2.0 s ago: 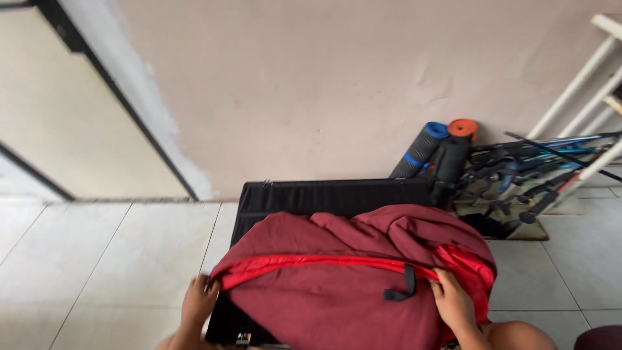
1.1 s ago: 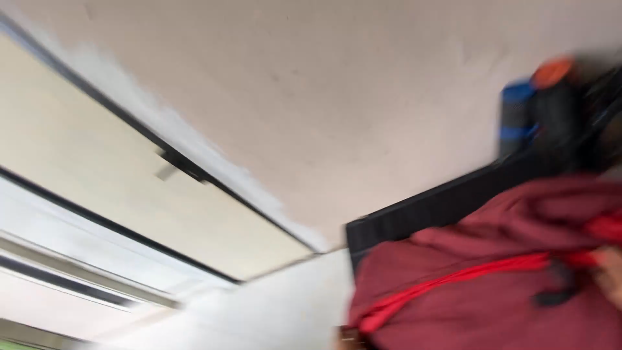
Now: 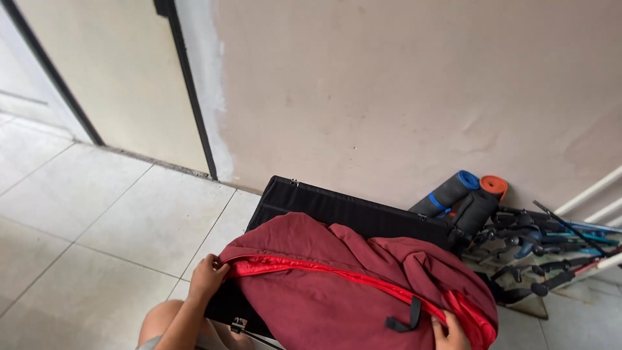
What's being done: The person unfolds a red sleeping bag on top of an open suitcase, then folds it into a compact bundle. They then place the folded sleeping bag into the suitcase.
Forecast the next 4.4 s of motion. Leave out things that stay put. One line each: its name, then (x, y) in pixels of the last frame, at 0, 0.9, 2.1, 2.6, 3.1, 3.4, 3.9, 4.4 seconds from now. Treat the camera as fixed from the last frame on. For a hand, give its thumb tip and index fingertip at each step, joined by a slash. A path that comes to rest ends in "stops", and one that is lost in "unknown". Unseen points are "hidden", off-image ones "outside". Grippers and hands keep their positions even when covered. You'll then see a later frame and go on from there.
red and maroon sleeping bag: (355, 282) (377, 261) (338, 288) (340, 281) (343, 275) (332, 254) (335, 274) (329, 254)
left hand: (228, 265)/(221, 264) (245, 117)/(245, 113) (199, 289)/(200, 268) unknown
right hand: (433, 318)/(441, 309) (469, 278)/(472, 258) outside/(413, 330) unknown

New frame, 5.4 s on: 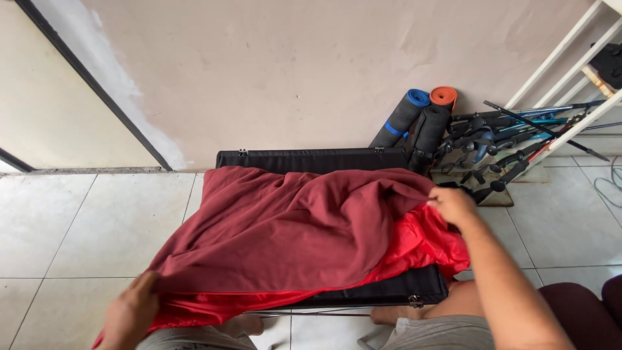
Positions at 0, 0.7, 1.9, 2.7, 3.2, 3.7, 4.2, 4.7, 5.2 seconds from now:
red and maroon sleeping bag: (306, 233) (307, 234) (306, 240) (329, 238) (318, 232) (316, 223) (321, 218) (322, 220) (322, 223)
left hand: (151, 298)/(157, 282) (138, 285)/(144, 283) (113, 299)/(127, 279) (136, 324)/(140, 321) (193, 293)/(202, 286) (153, 267)/(167, 256) (155, 259)/(167, 248) (201, 269)/(209, 246) (280, 254)/(280, 248)
right hand: (429, 203)/(430, 208) (429, 219)/(420, 205) (474, 243)/(477, 204) (499, 264)/(482, 242) (430, 262)/(410, 239) (431, 240)/(430, 217) (422, 244)/(413, 223) (420, 232)/(410, 214) (369, 290)/(371, 268)

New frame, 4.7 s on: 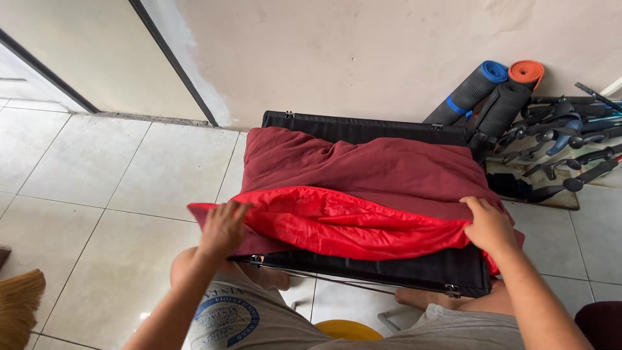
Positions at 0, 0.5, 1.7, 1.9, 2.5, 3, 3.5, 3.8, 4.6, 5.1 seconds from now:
red and maroon sleeping bag: (364, 194) (364, 197) (362, 200) (356, 199) (361, 198) (360, 178) (389, 186) (368, 196) (362, 204) (368, 196)
left hand: (241, 224)/(251, 204) (318, 221)/(318, 216) (312, 221)/(316, 208) (309, 214)/(309, 205) (283, 202)/(281, 197) (232, 130)/(243, 128) (206, 140)/(216, 138) (214, 190)/(217, 184) (220, 221)/(223, 213) (198, 204)/(205, 199)
right hand: (470, 222)/(461, 201) (403, 271)/(408, 250) (462, 252)/(457, 228) (487, 252)/(495, 232) (506, 242)/(509, 235) (485, 243)/(509, 238) outside (545, 277)/(550, 282) (490, 265)/(482, 241) (544, 259)/(549, 255)

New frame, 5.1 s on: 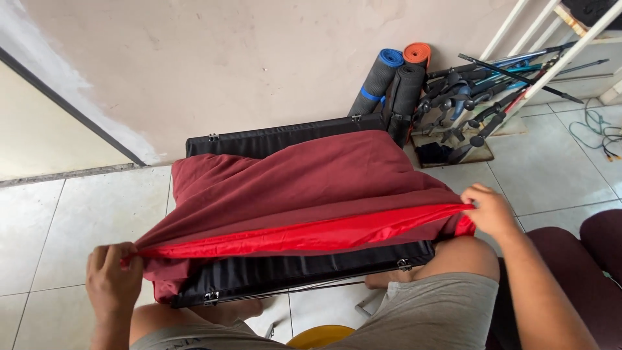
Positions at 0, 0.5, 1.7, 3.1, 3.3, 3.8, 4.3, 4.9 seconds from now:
left hand: (126, 259)/(133, 252) (167, 282)/(172, 277) (309, 263)/(307, 238) stops
right hand: (469, 212)/(471, 207) (441, 236)/(441, 210) (336, 245)/(331, 232) (343, 231)/(341, 230) (343, 230)/(340, 228) (345, 305)/(352, 303) (377, 236)/(376, 229) (385, 219)/(385, 219)

